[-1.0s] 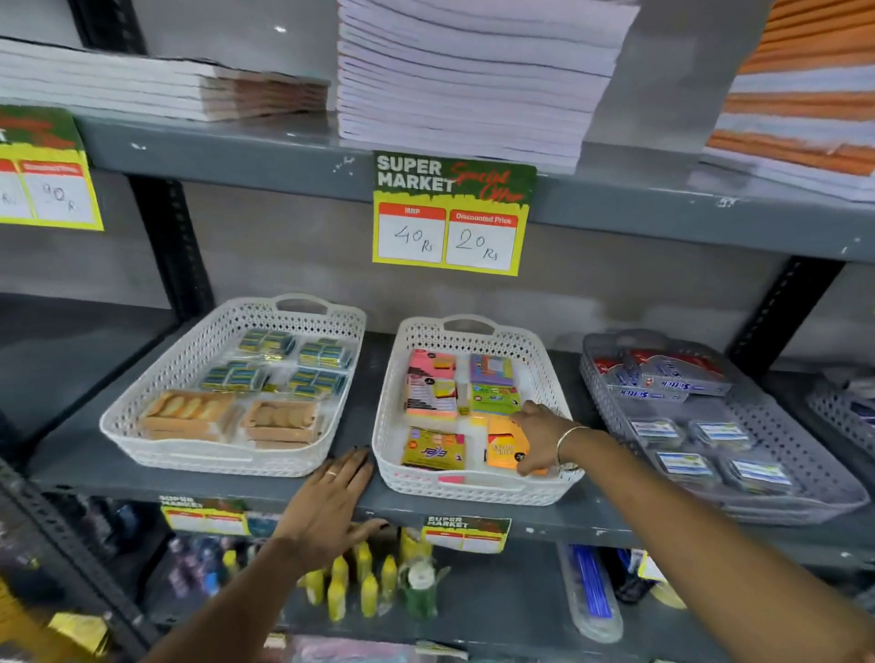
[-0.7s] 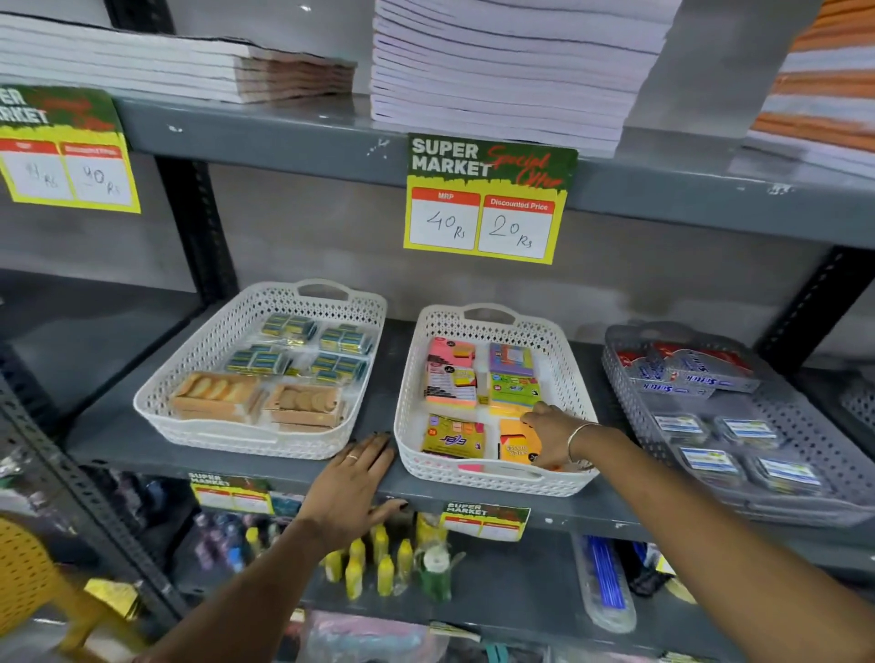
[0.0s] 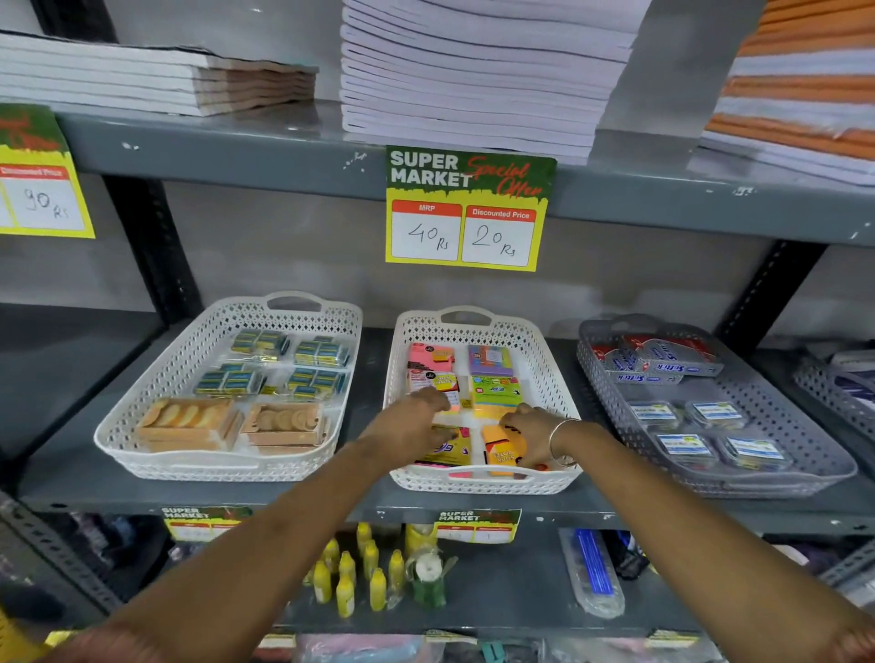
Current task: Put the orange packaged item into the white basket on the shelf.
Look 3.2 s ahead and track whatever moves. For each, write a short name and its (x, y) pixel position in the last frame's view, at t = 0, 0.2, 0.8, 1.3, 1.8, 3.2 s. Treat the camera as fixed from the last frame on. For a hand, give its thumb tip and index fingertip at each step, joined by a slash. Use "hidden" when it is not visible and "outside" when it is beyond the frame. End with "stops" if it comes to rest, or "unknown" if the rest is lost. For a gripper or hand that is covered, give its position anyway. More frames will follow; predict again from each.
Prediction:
left hand: (452, 428)/(448, 403) (447, 461)/(451, 425) (408, 391)/(412, 358) (176, 445)/(201, 389) (197, 439)/(225, 392) (670, 459)/(665, 428)
right hand: (514, 470)/(503, 424) (516, 469)/(502, 426) (442, 398)/(442, 364) (291, 440)/(286, 395) (296, 439)/(300, 401) (758, 463)/(734, 436)

